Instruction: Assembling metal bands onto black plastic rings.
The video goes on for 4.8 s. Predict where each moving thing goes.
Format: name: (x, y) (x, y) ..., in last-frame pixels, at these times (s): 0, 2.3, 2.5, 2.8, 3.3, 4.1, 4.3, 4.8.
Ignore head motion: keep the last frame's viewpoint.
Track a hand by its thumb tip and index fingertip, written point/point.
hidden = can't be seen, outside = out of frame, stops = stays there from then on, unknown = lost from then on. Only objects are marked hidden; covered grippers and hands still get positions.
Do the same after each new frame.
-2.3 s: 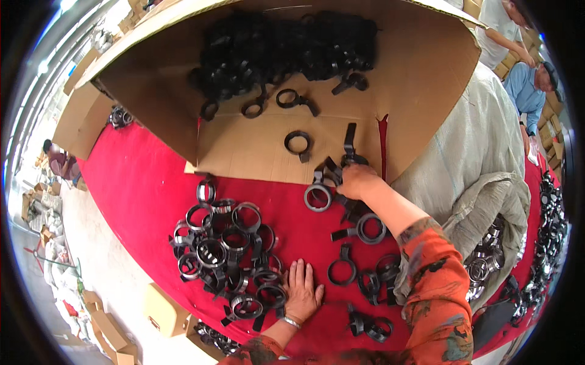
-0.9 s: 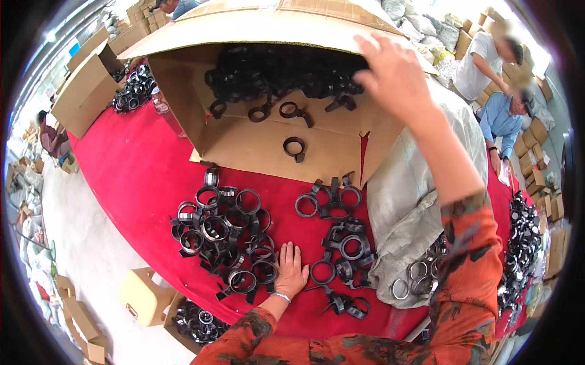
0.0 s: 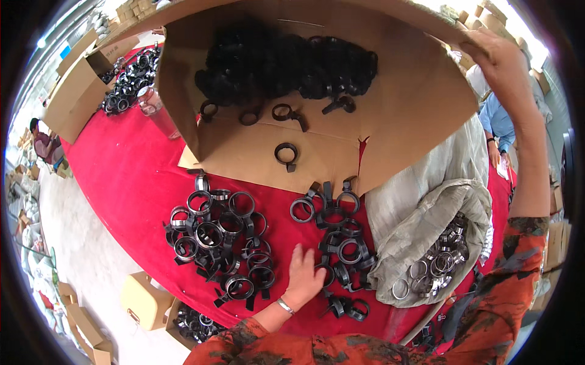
large open cardboard box: (297, 91) hidden (295, 100) (296, 105) (289, 104) (276, 101) (282, 104) (270, 144)
large bunch of black plastic rings: (270, 73) (273, 116) (306, 151) (309, 150) (302, 156) (320, 157) (323, 151) (340, 200)
left hand: (318, 268)/(305, 248) (270, 125)/(269, 110) (316, 158)/(316, 144) (237, 107)/(221, 99) (275, 140)/(260, 131) (284, 150)/(271, 141) (302, 151)/(286, 131) (327, 182)/(319, 160)

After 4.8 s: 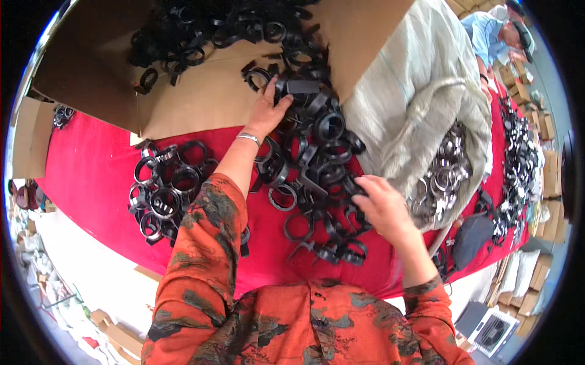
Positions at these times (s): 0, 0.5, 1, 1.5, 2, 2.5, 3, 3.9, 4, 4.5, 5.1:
large bunch of black plastic rings: (309, 119) (307, 157) (320, 169) stops
black plastic ring with tab: (353, 252) (353, 252) (353, 256) (383, 244) (371, 259) (394, 260) (365, 265) (408, 275) (406, 277) (380, 283) (393, 291)
shiny metal band: (401, 217) (401, 217) (401, 217) (401, 217) (401, 217) (401, 217) (401, 217) (406, 287) (404, 289) (412, 292) (398, 293)
left hand: (287, 101)/(273, 78) (286, 182)/(270, 166) (292, 255)/(288, 239) (335, 275)/(335, 265) (325, 251)/(311, 235) (337, 264)/(332, 242) (360, 287)/(354, 278) (398, 291)/(395, 276) (397, 293)/(393, 279) (378, 299)/(375, 277) (385, 302)/(377, 290)
right hand: (360, 198)/(362, 181) (361, 241)/(360, 228) (352, 270)/(353, 256) (387, 246)/(391, 233) (372, 266)/(378, 256) (392, 263)/(399, 259) (387, 250)/(380, 253) (416, 267)/(412, 268) (415, 269)/(409, 270) (409, 297)/(410, 294) (392, 303)/(394, 302)

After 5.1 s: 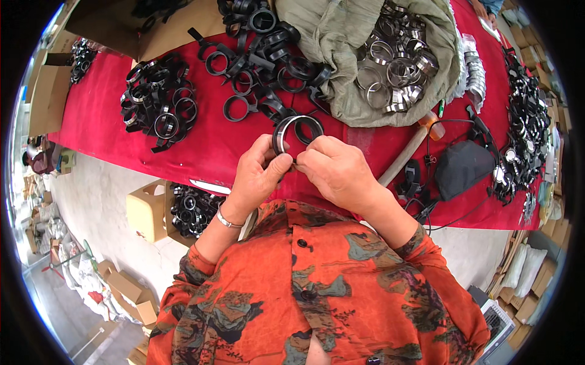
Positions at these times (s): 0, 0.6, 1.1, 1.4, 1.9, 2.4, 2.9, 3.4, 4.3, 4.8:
black plastic ring with tab: (297, 139) (292, 147) (256, 148) (143, 93) hidden hidden hidden hidden hidden hidden
shiny metal band: (300, 138) (293, 147) (259, 148) (146, 91) hidden hidden hidden hidden hidden hidden
black plastic ring with tab: (237, 108) (237, 108) (237, 108) (237, 108) (235, 103) (288, 105) (299, 109) (281, 108) (272, 101) (273, 113)
shiny metal band: (378, 95) (378, 95) (378, 95) (378, 95) (378, 95) (378, 95) (354, 97) (305, 124) (289, 135) (272, 132)
shiny metal band: hidden hidden hidden hidden hidden hidden (356, 95) (338, 114) (362, 105) (362, 105)
left hand: (292, 159)/(289, 148) (270, 150)/(279, 154) (241, 146)/(252, 153) (149, 97)/(150, 103) (232, 138)/(238, 138) (285, 136)/(289, 128) (283, 132)/(292, 130) (288, 128)/(283, 122) (264, 144)/(260, 132) (244, 139)/(251, 130)
right hand: (307, 167)/(306, 162) (312, 124)/(304, 135) (264, 149)/(262, 138) (266, 137)/(268, 132) (249, 114)/(248, 108) (299, 120)/(294, 117) (359, 103)/(355, 103) (351, 117)/(348, 122) (315, 142)/(311, 128) (304, 147)/(294, 143)

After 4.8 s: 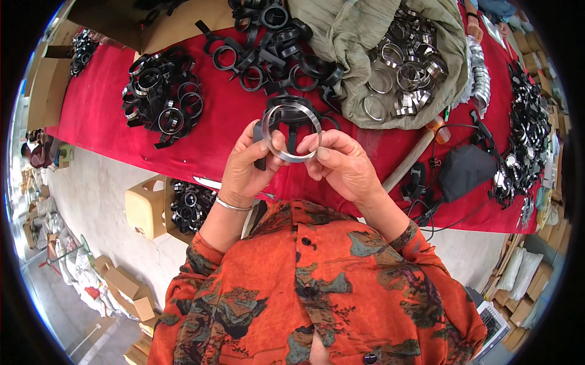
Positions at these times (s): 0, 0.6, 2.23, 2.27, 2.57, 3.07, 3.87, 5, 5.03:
black plastic ring with tab: (289, 112) (255, 157) (280, 133) (278, 133) (278, 128) (260, 120) (273, 127) (280, 149) (280, 150)
shiny metal band: (292, 132) (294, 142) (283, 139) (281, 139) (285, 129) (267, 133) (276, 137) (279, 148) (278, 148)
left hand: (259, 139)/(266, 128) (259, 177)/(257, 172) (265, 147)/(275, 155) (267, 146)/(276, 154) (286, 153)/(280, 144) (265, 158)/(261, 137) (275, 168)/(272, 142) (266, 163)/(268, 160) (266, 163)/(268, 161)
right hand: (322, 148)/(311, 143) (302, 158)/(301, 154) (285, 145)/(280, 140) (279, 149)/(274, 143) (288, 142)/(272, 130) (299, 154)/(294, 142) (299, 165)/(292, 158) (299, 173)/(297, 166) (299, 172)/(297, 165)

